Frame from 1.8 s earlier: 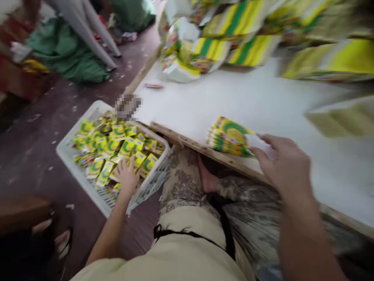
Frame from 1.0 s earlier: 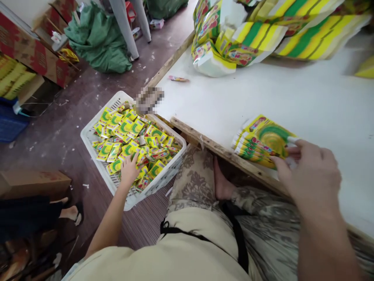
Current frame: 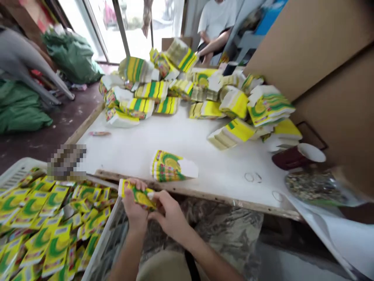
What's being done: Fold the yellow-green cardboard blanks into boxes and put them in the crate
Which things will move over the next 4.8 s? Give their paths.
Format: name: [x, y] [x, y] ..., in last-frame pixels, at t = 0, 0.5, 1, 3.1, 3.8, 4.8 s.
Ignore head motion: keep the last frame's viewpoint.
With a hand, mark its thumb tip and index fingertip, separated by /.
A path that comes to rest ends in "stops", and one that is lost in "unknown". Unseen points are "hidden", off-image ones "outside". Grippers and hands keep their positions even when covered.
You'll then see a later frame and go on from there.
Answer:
yellow-green cardboard box: [139, 195] [154, 191] [162, 207] [73, 236] hidden hidden
yellow-green cardboard box: [172, 164] [172, 164] [172, 164] [172, 163] [145, 200] [160, 210]
left hand: [128, 185]/[137, 184] [146, 191]/[149, 185] [163, 215]/[162, 193] [81, 234]/[70, 218] [140, 212]/[150, 186] [164, 258]/[154, 192]
right hand: [149, 210]/[150, 200] [172, 195]/[169, 197] [175, 209]/[184, 181] [185, 172]/[184, 167] [154, 208]/[159, 193] [176, 219]/[163, 221]

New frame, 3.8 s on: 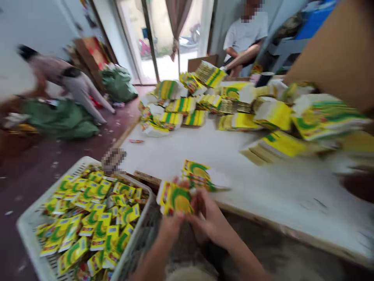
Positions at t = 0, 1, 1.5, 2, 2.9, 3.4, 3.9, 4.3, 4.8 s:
yellow-green cardboard box: [176, 200] [191, 211] [192, 215] [185, 205] [184, 207] [133, 208] stops
yellow-green cardboard box: [202, 174] [202, 174] [202, 174] [202, 174] [202, 174] [198, 168] [164, 195] [176, 198] [188, 213]
left hand: [175, 207]/[180, 189] [198, 251]/[186, 193] [196, 222]/[192, 200] [195, 214]/[182, 191] [186, 213]/[188, 195] [142, 209]/[137, 198] [171, 191]/[173, 189] [177, 198]/[173, 195] [184, 231]/[175, 186]
right hand: [185, 208]/[190, 196] [207, 222]/[194, 221] [195, 218]/[182, 205] [192, 210]/[188, 201] [187, 217]/[185, 198] [207, 176]/[206, 167] [176, 223]/[182, 201] [185, 210]/[183, 203] [202, 212]/[195, 218]

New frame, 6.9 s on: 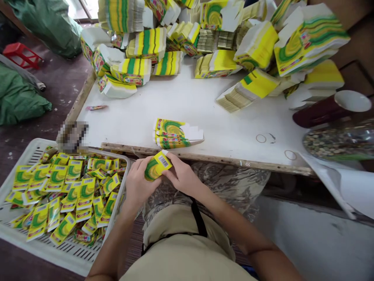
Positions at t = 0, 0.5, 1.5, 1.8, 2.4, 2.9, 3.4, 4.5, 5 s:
yellow-green cardboard box: [158, 166] [94, 180] [89, 186] [89, 186] [89, 186] hidden hidden hidden hidden
yellow-green cardboard box: [176, 129] [173, 128] [157, 168] [162, 171] [155, 169] [149, 162] [156, 161] [177, 170] [174, 162]
left hand: [157, 173]/[152, 158] [112, 179]/[98, 170] unknown
right hand: [163, 172]/[161, 154] [177, 135]/[182, 131] [164, 169]/[170, 168] [164, 168]/[171, 167] [165, 178]/[169, 175] [159, 179]/[160, 163] [166, 170]/[162, 166] [172, 169]/[162, 155] [169, 175]/[164, 158]

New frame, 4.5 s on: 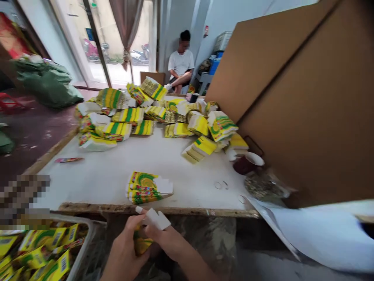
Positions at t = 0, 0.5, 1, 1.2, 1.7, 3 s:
yellow-green cardboard box: [147, 232] [142, 221] [136, 220] [137, 225] [133, 224] [58, 270]
right hand: [142, 232]/[134, 213] [139, 239]/[136, 217] [141, 229]/[137, 219] [146, 228]/[140, 223] [138, 232]/[136, 207] [153, 189]/[151, 177]

